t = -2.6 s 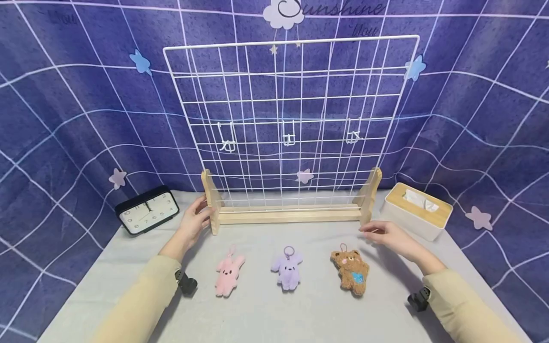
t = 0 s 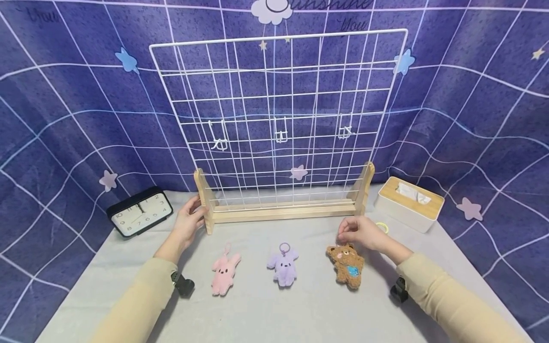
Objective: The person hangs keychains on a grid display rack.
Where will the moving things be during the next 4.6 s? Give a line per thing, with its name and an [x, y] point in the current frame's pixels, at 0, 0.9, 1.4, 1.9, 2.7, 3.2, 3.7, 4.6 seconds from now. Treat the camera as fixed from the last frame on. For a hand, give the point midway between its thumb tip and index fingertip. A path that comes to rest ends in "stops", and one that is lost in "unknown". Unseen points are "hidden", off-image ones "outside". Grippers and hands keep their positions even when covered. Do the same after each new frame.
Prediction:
brown bear plush keychain: [346, 265] [351, 260] [346, 245] [340, 219] [346, 201] [348, 190] [347, 177] [348, 170]
right hand: [334, 236] [336, 221] [336, 210] [337, 192] [344, 166] [348, 153] [349, 141] [351, 129]

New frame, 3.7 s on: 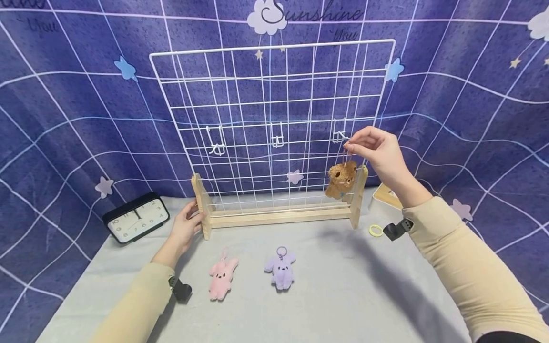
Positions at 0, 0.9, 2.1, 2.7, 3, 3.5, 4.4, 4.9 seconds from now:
brown bear plush keychain: [341, 179] [342, 172] [336, 169] stops
right hand: [343, 145] [344, 133] [340, 131] [339, 131] [347, 128] [351, 140] [317, 180] [291, 214]

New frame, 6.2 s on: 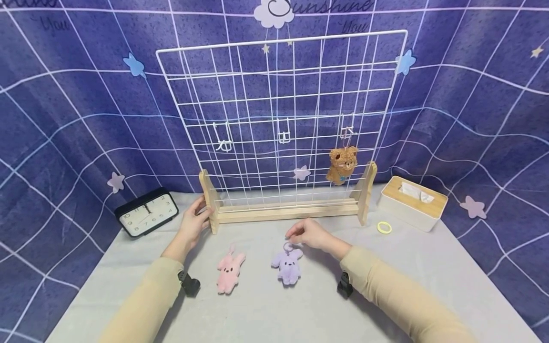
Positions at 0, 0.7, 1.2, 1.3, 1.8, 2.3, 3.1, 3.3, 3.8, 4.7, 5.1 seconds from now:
purple bunny plush keychain: [288, 266] [289, 266] [289, 266] [289, 266] [289, 266] [288, 266] [287, 257] [287, 252] [281, 231] [279, 205] [282, 198]
right hand: [283, 240] [283, 244] [283, 243] [283, 243] [284, 243] [283, 239] [278, 228] [278, 225] [277, 209] [276, 180] [278, 168]

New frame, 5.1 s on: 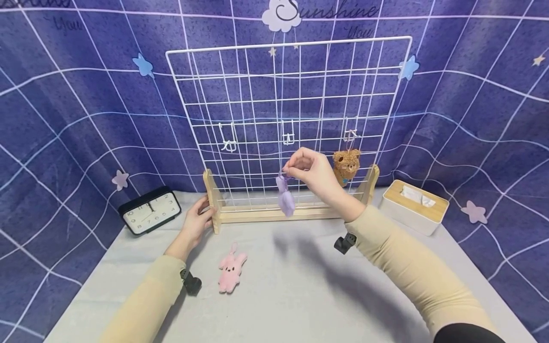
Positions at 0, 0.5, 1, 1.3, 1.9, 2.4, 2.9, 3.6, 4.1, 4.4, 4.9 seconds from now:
purple bunny plush keychain: [286, 198] [291, 185] [292, 176] [293, 172] [292, 169] [291, 167] stops
right hand: [282, 169] [287, 153] [290, 143] [291, 139] [290, 138] [289, 137] [289, 136] [289, 142] [286, 149] [281, 155] [261, 178]

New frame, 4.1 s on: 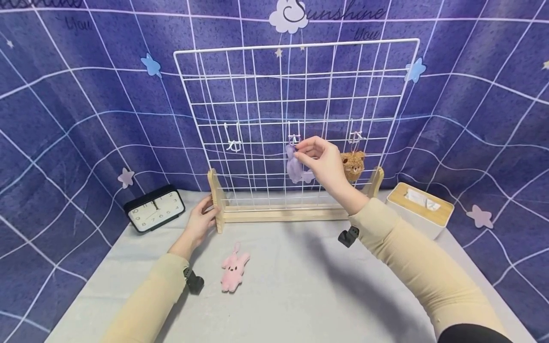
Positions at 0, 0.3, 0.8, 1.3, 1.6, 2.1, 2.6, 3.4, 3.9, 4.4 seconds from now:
right hand: [290, 150] [286, 156] [265, 178] [250, 197] [248, 205] [244, 221] [237, 229] [231, 242] [231, 244] [232, 247]

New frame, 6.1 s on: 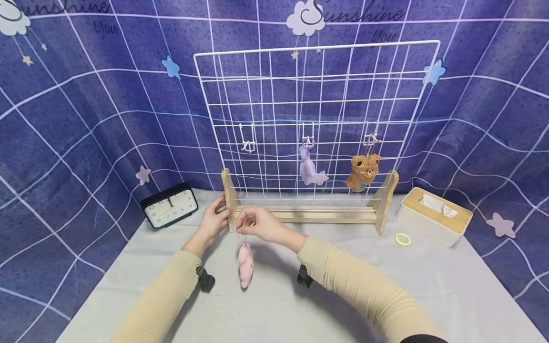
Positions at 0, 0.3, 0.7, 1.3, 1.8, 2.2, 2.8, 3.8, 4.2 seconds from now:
pink bunny plush keychain: [245, 266] [246, 255] [246, 239] [245, 215] [250, 202] [249, 195] [246, 183] [248, 178] [246, 179]
right hand: [232, 230] [232, 224] [233, 214] [233, 186] [238, 171] [237, 161] [233, 146] [240, 143] [241, 145]

